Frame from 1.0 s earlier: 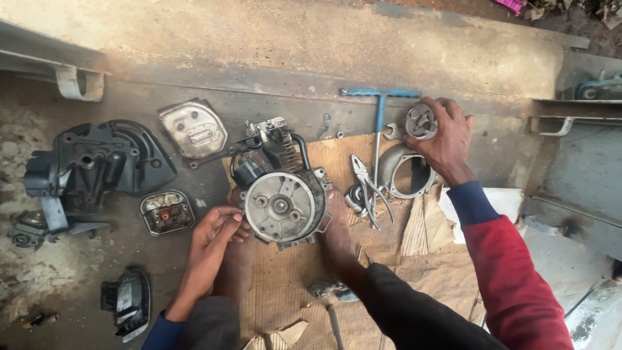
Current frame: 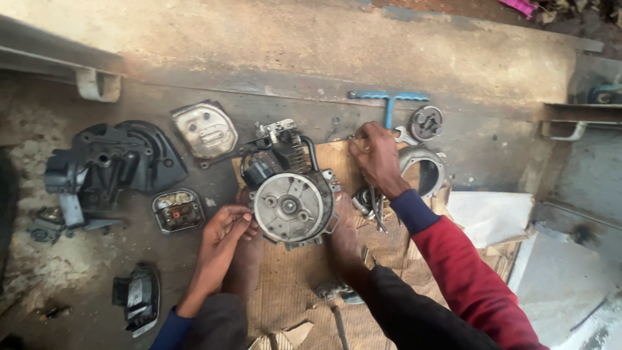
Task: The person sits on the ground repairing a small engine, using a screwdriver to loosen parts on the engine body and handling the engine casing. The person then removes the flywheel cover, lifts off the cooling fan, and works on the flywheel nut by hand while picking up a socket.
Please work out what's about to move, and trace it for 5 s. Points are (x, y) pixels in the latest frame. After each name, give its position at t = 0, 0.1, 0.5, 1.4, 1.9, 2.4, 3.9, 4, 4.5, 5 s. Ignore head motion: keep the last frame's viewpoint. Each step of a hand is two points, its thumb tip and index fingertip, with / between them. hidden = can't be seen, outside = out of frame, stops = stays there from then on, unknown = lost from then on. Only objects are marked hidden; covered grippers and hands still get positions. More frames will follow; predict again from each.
small flywheel nut: (352, 138) (352, 137) (338, 151) (290, 199) (270, 203) (272, 212) (280, 212) (281, 211) (283, 210) (277, 209)
small metal washer: (336, 121) (336, 121) (335, 122) (293, 194) (292, 202) (282, 207) (280, 208) hidden hidden hidden
left hand: (246, 217)/(251, 214) (246, 217)/(251, 213) (247, 215)/(248, 210) (284, 212)/(281, 191) (270, 214)/(272, 199) (268, 221)/(268, 209) (270, 219)/(272, 208) (272, 217)/(274, 208) (274, 220)/(274, 209) (268, 220)/(268, 207)
right hand: (352, 143)/(359, 136) (352, 142)/(356, 133) (337, 129)/(340, 119) (294, 202)/(295, 193) (299, 209)/(293, 198) (290, 208)/(287, 202) (301, 235)/(285, 215) (299, 230)/(288, 212) (292, 213)/(288, 203) (296, 217)/(281, 212)

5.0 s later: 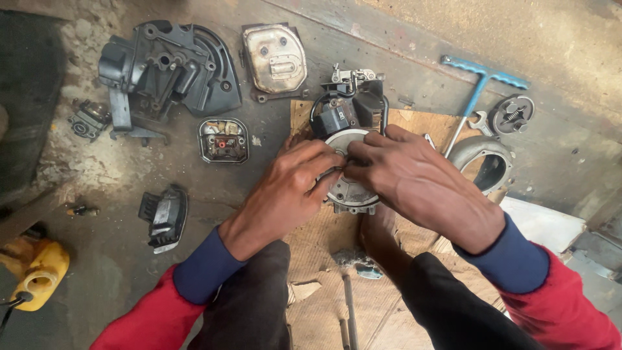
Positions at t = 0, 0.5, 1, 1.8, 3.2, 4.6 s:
small flywheel nut: (343, 167) (342, 165) (355, 169) hidden (360, 166) (361, 169)
left hand: (336, 176)/(339, 162) (334, 172)/(337, 160) (336, 173)/(354, 164) (341, 183)/(359, 165) (340, 186)/(364, 172) (350, 179)/(367, 167)
right hand: (370, 182)/(353, 172) (357, 170)/(350, 159) (400, 161)/(398, 148) (432, 208)/(431, 197) (398, 175)/(389, 158) (404, 207)/(416, 200)

